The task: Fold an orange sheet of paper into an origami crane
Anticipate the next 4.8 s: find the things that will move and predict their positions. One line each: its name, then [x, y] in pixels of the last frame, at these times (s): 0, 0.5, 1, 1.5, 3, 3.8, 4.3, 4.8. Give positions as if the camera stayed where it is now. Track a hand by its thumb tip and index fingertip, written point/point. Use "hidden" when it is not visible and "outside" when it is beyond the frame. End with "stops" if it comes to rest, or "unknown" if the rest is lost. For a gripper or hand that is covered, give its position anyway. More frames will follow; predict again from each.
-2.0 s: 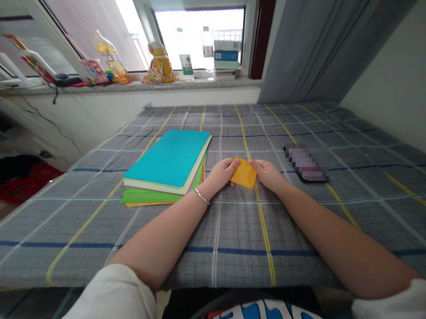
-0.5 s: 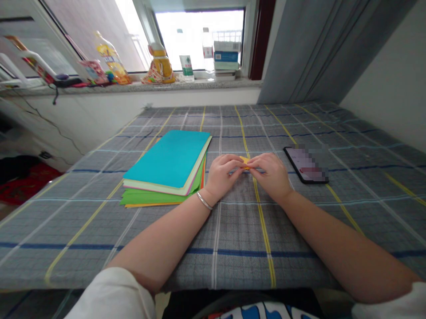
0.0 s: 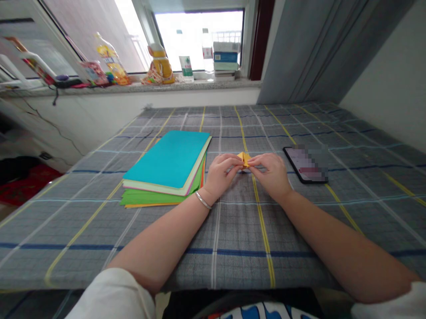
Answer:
folded orange paper: [244, 160] [244, 164] [245, 167] [244, 164] [246, 167] [246, 169] [249, 170] [250, 170]
left hand: [242, 166]/[243, 167] [241, 169]/[248, 164] [240, 167]/[241, 164] [232, 167]/[236, 162] [226, 167]/[221, 168] [232, 170]/[234, 169] [239, 175]/[236, 174] [241, 176]/[239, 174]
right hand: [247, 167]/[248, 167] [249, 167]/[245, 166] [250, 169]/[240, 168] [255, 166]/[254, 167] [267, 165]/[268, 168] [261, 166]/[260, 166] [261, 169]/[263, 171] [259, 168]/[260, 170]

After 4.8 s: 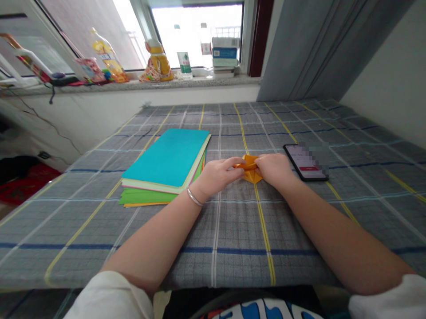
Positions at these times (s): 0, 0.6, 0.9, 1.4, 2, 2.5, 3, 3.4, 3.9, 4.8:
folded orange paper: [250, 168] [249, 168] [248, 168] [253, 167] [254, 167] [254, 166] [254, 169] [246, 163] [252, 163] [260, 169]
left hand: [241, 174]/[239, 172] [236, 172]/[236, 172] [228, 172]/[231, 171] [230, 177]/[233, 176] [229, 174]/[231, 175] [230, 169]/[233, 168] [233, 172]/[235, 171] [234, 164]/[234, 151] [240, 157]/[240, 155] [247, 177]/[249, 170]
right hand: [259, 166]/[260, 168] [258, 164]/[260, 171] [260, 163]/[261, 171] [240, 170]/[243, 173] [237, 170]/[238, 174] [238, 170]/[238, 174] [241, 173]/[242, 179] [243, 164]/[241, 164] unknown

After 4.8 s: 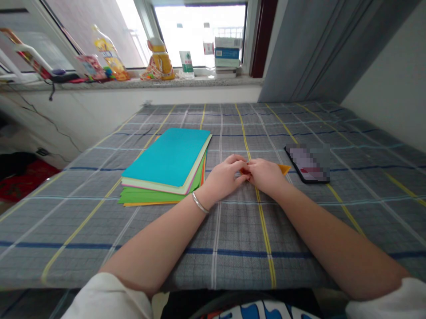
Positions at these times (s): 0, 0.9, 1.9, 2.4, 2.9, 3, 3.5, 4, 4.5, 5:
folded orange paper: [261, 170] [258, 171] [248, 167] [243, 169] [242, 171] [242, 172] [249, 172] [250, 160] stops
left hand: [248, 178]/[250, 172] [240, 177]/[239, 175] [229, 166]/[225, 168] [225, 164]/[222, 164] [221, 163]/[219, 166] [220, 164]/[219, 167] [238, 165]/[237, 163] [243, 171]/[245, 151] [249, 174]/[254, 161] [248, 173]/[251, 163]
right hand: [246, 174]/[247, 175] [244, 172]/[247, 175] [268, 171]/[268, 171] [261, 167]/[265, 170] [260, 165]/[265, 169] [260, 165]/[265, 170] [258, 175]/[258, 174] [255, 171]/[252, 170] [249, 171]/[245, 168] [248, 172]/[242, 168]

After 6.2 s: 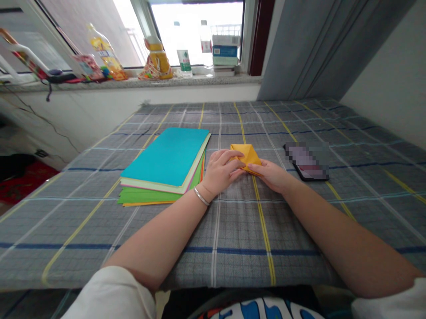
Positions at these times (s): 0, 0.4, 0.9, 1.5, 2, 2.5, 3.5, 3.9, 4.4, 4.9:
folded orange paper: [248, 157] [246, 164] [243, 166] [241, 162] [246, 168] stops
left hand: [246, 171]/[243, 167] [233, 160]/[234, 147] [232, 160]/[231, 160] [229, 157]/[227, 145] [232, 169]/[234, 166] [228, 165]/[221, 169] [225, 168]/[217, 166] [228, 171]/[244, 163] [238, 173]/[241, 163] [241, 172]/[240, 161]
right hand: [246, 168]/[240, 163] [255, 182]/[249, 177] [255, 166]/[258, 167] [251, 161]/[253, 150] [258, 166]/[258, 160] [263, 167]/[269, 171] [256, 173]/[262, 173] [254, 177]/[261, 173] [256, 177]/[262, 171] [242, 173]/[243, 162]

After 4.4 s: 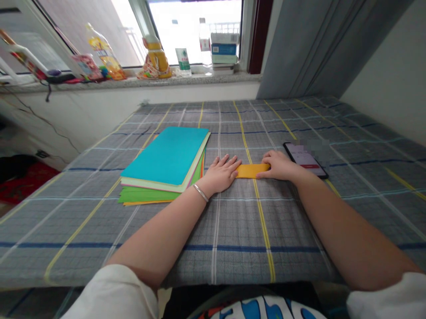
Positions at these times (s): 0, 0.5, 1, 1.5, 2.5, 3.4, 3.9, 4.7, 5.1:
folded orange paper: [246, 171] [245, 170] [242, 171] [241, 171] [241, 144] [245, 154] [244, 158] [244, 167] [243, 166]
left hand: [237, 172]/[241, 161] [241, 171]/[240, 160] [235, 174]/[235, 160] [226, 171]/[227, 160] [235, 160]/[235, 159] [238, 165]/[240, 160] [230, 163]/[234, 162] [225, 168]/[236, 165] [219, 160]/[228, 156]
right hand: [256, 175]/[261, 169] [242, 171]/[243, 161] [249, 173]/[245, 159] [255, 169]/[248, 161] [254, 159]/[253, 148] [253, 165]/[245, 157] [257, 161]/[254, 162] [259, 169]/[248, 163] [255, 167]/[256, 166]

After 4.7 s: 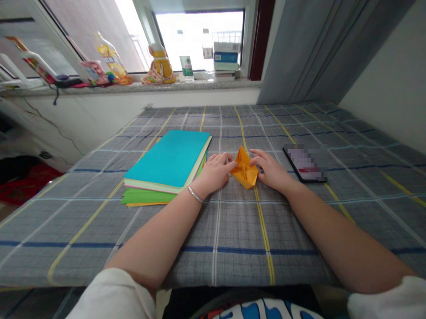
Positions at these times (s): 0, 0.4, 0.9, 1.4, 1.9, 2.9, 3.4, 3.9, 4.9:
folded orange paper: [245, 170] [244, 169] [243, 161] [244, 158] [246, 163] [258, 142] [271, 141] stops
left hand: [226, 171]/[236, 168] [221, 163]/[229, 159] [222, 160]/[226, 150] [222, 161]/[226, 149] [227, 164]/[230, 162] [227, 163]/[225, 140] [229, 167]/[234, 156] [226, 167]/[228, 158] [200, 161]/[194, 159]
right hand: [259, 172]/[249, 167] [255, 171]/[256, 169] [259, 169]/[259, 170] [270, 160]/[266, 160] [269, 165]/[259, 153] [275, 152]/[272, 149] [283, 148]/[280, 144] [275, 149]/[285, 131] [253, 174]/[247, 168]

